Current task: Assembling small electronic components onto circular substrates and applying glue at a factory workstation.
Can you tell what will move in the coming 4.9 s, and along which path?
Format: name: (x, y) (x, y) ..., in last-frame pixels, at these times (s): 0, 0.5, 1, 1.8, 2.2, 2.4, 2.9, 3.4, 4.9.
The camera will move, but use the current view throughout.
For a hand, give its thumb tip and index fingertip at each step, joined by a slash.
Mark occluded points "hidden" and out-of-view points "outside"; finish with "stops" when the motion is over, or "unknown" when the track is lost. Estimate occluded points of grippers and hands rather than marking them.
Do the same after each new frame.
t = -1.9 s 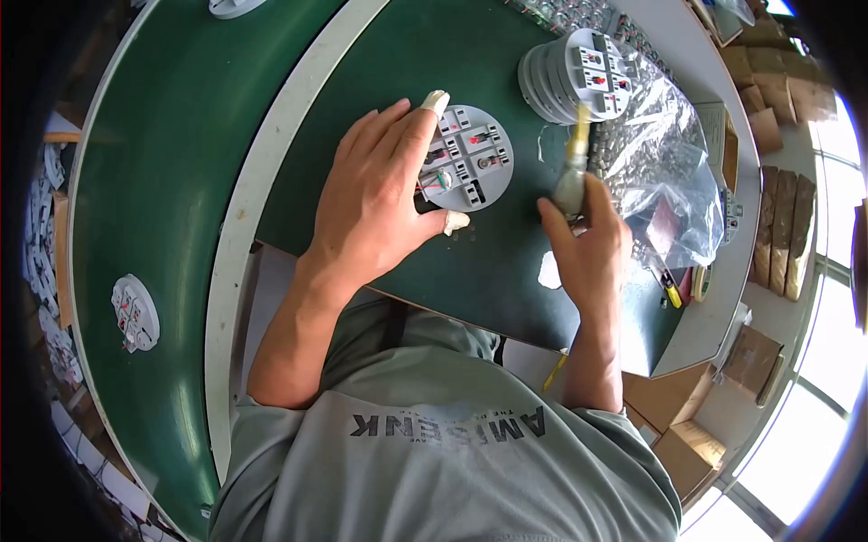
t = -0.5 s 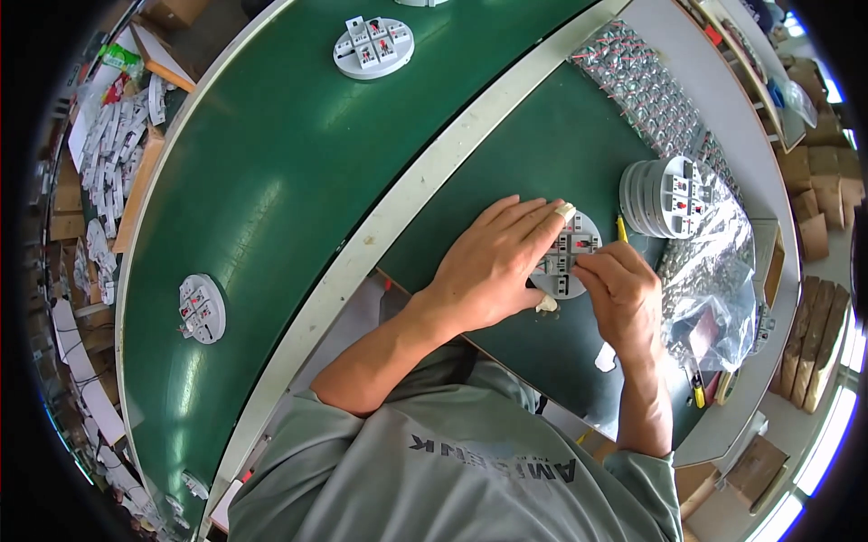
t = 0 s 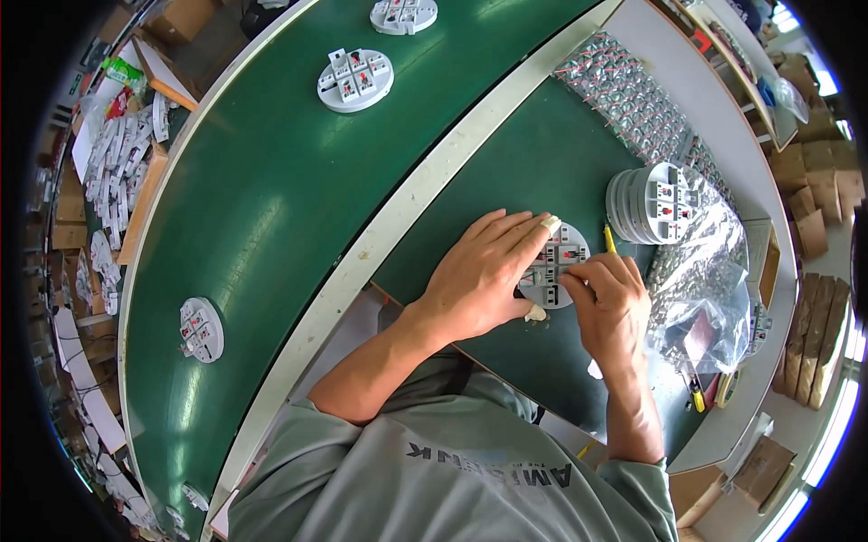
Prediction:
round grey plastic socket plate: (549, 266) (549, 259) (551, 252) (550, 248) (556, 252) (554, 250) (542, 227) (536, 234) (542, 243)
clear plastic bag of metal parts: (698, 282) (698, 282) (698, 282) (698, 282) (698, 282) (698, 282) (695, 264) (691, 272) (692, 262)
left hand: (529, 300)/(551, 220) (530, 299)/(554, 215) (520, 288)/(549, 208) (520, 284)/(548, 204) (530, 299)/(557, 209) (537, 291)/(565, 207) (501, 177)/(528, 191) (487, 176)/(527, 194) (496, 192)/(526, 210)
right hand: (569, 279)/(574, 268) (571, 273)/(575, 263) (572, 268)/(576, 257) (568, 260)/(577, 250) (658, 374)/(663, 360) (694, 323)/(704, 306) (685, 262)/(695, 250) (702, 260)/(705, 255) (693, 258)/(696, 248)

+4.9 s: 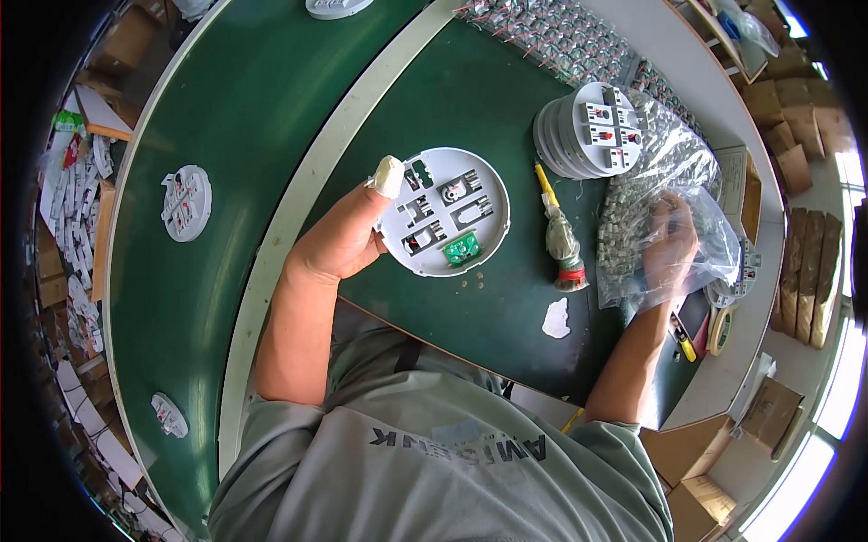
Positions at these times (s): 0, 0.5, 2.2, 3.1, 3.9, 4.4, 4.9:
round grey plastic socket plate: (443, 213) (451, 211) (212, 134) stops
round grey plastic socket plate: (338, 5) (338, 5) (193, 221) (479, 157) (491, 145) (501, 138) (502, 126)
clear plastic bag of metal parts: (660, 210) (660, 211) (667, 157) (709, 153) stops
left hand: (380, 166)/(438, 176) (390, 172)/(443, 181) (173, 209)/(173, 197) (485, 217)/(445, 111) (484, 216)/(460, 109) stops
right hand: (663, 204)/(666, 193) (661, 203)/(665, 191) (685, 165)/(691, 158) (683, 250)/(685, 249) (514, 200)/(504, 171) (652, 25)/(645, 9) outside

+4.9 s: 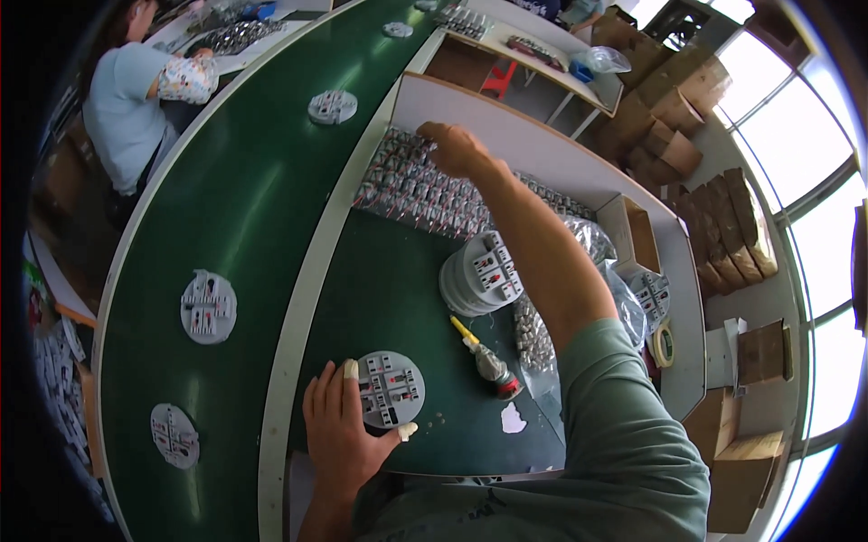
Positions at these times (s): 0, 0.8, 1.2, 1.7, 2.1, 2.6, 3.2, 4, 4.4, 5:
round grey plastic socket plate: (387, 389) (397, 378) (405, 369) (418, 362) (423, 364) (413, 380) (409, 361) (418, 353) (426, 339) (422, 332)
glue bottle with yellow nozzle: (488, 362) (488, 362) (488, 362) (488, 362) (488, 362) (544, 318) (432, 381) (457, 333) (493, 315) (489, 301)
small circuit board with wires: (427, 144) (450, 281) (398, 370) (408, 357) (403, 352) (414, 352) stops
left hand: (407, 431)/(353, 368) (413, 418)/(358, 345) (411, 404)/(364, 337) (408, 390)/(384, 333) (423, 393)/(386, 334) (419, 407)/(370, 343) (409, 396)/(374, 335) (424, 387)/(385, 324) (425, 378)/(385, 312) (418, 371)/(387, 307)
right hand: (440, 150)/(422, 130) (433, 314)/(429, 295) (407, 396)/(401, 387) (421, 387)/(414, 380) (434, 388)/(429, 381) (533, 359)/(539, 319) (406, 391)/(405, 369) (441, 352)/(452, 318) (483, 334)/(482, 307) (446, 341)/(444, 328)

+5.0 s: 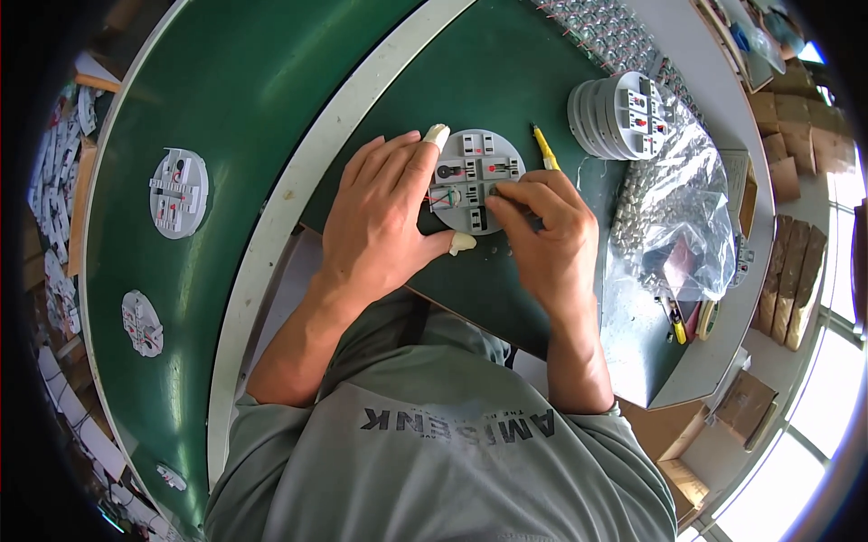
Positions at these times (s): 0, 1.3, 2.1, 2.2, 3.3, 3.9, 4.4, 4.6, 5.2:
round grey plastic socket plate: (476, 182) (755, 310) (737, 264) stops
round grey plastic socket plate: (178, 192) (178, 192) (192, 195) (202, 184) (512, 172) (499, 171) stops
clear plastic bag of metal parts: (674, 214) (674, 214) (675, 191) (675, 194) (677, 196) (685, 199) stops
left hand: (447, 229)/(439, 133) (464, 203)/(462, 140) (168, 177)/(170, 169) (172, 171)/(174, 162) (466, 222)/(469, 122) (463, 223)/(461, 126) (462, 221)/(461, 132) (457, 223)/(459, 134) (460, 230)/(463, 129)
right hand: (499, 206)/(504, 187) (749, 315)/(760, 310) (715, 281)/(716, 269) (702, 275)/(701, 263) (655, 202)/(658, 195) (618, 257)/(633, 243) (496, 195)/(504, 177) (502, 197)/(506, 183) outside

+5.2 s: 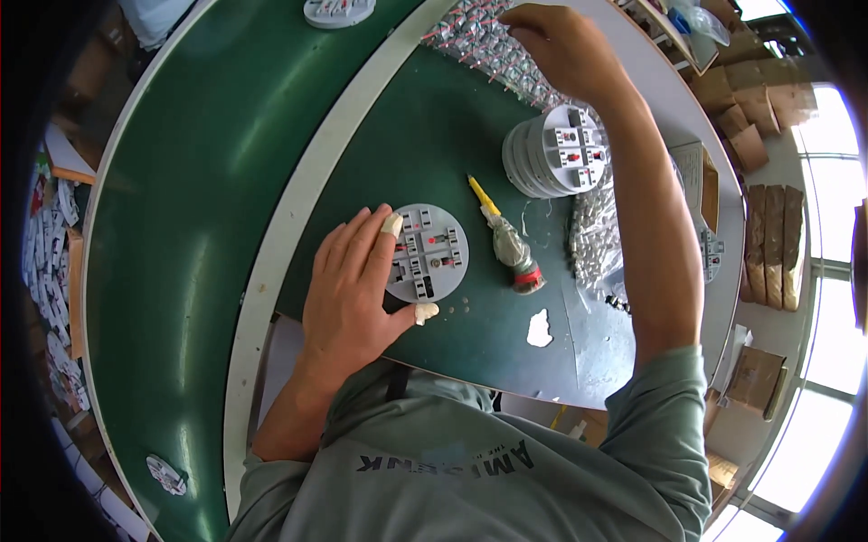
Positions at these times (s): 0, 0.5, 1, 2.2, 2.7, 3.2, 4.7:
glue bottle with yellow nozzle: (507, 241) (507, 241) (507, 241) (507, 241) (507, 241) (574, 248) (512, 229)
small circuit board with wires: hidden hidden (448, 140) (398, 275) (395, 275) (415, 274) (415, 274)
left hand: (412, 306)/(389, 218) (420, 310)/(396, 223) (421, 307)/(397, 219) (403, 288)/(384, 203) (408, 294)/(380, 204) stops
right hand: (518, 29)/(510, 22) (478, 35)/(472, 28) (441, 144)/(440, 134) (423, 283)/(415, 274) (427, 289)/(409, 278) (537, 271)/(557, 227) (463, 253)/(486, 219)

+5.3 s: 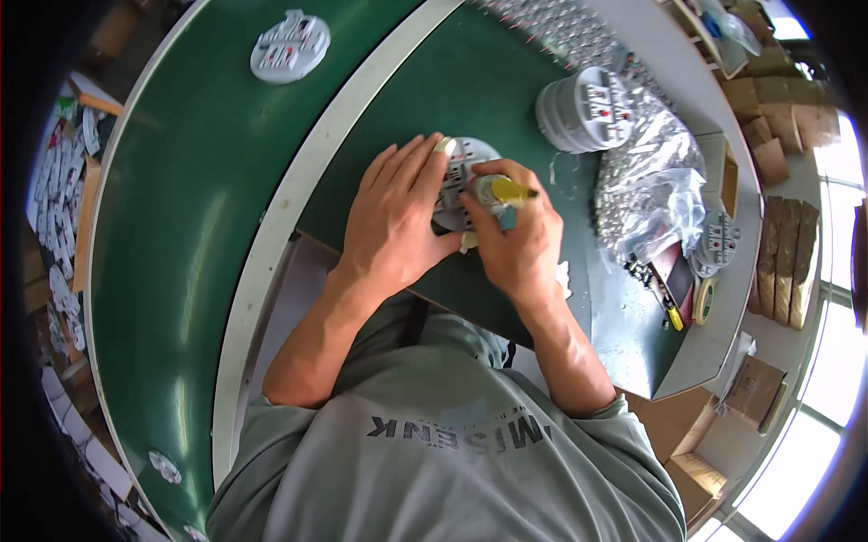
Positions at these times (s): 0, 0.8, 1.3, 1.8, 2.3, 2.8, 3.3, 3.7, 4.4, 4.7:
round grey plastic socket plate: (461, 183) (470, 187) (475, 190) (460, 193) (469, 193) (467, 194) (467, 189) (456, 166) (453, 187) (452, 189)
glue bottle with yellow nozzle: (494, 192) (558, 184) stops
small circuit board with wires: (446, 206) (446, 206) (446, 206) (446, 206) (446, 206) (456, 199) (469, 191) (481, 184) (474, 219) (471, 224)
left hand: (457, 234)/(444, 144) (456, 238)/(450, 143) (468, 243)/(459, 151) (444, 251)/(433, 144) (452, 254)/(451, 138) (454, 251)/(463, 137) (460, 240)/(463, 140) (430, 170)/(442, 140) (402, 120)/(435, 156) (399, 136)/(429, 148)
right hand: (477, 193)/(491, 169) (549, 206)/(564, 172) (495, 207)/(493, 194) (564, 243)/(573, 224) (647, 191)/(650, 176) (655, 181)/(659, 173) stops

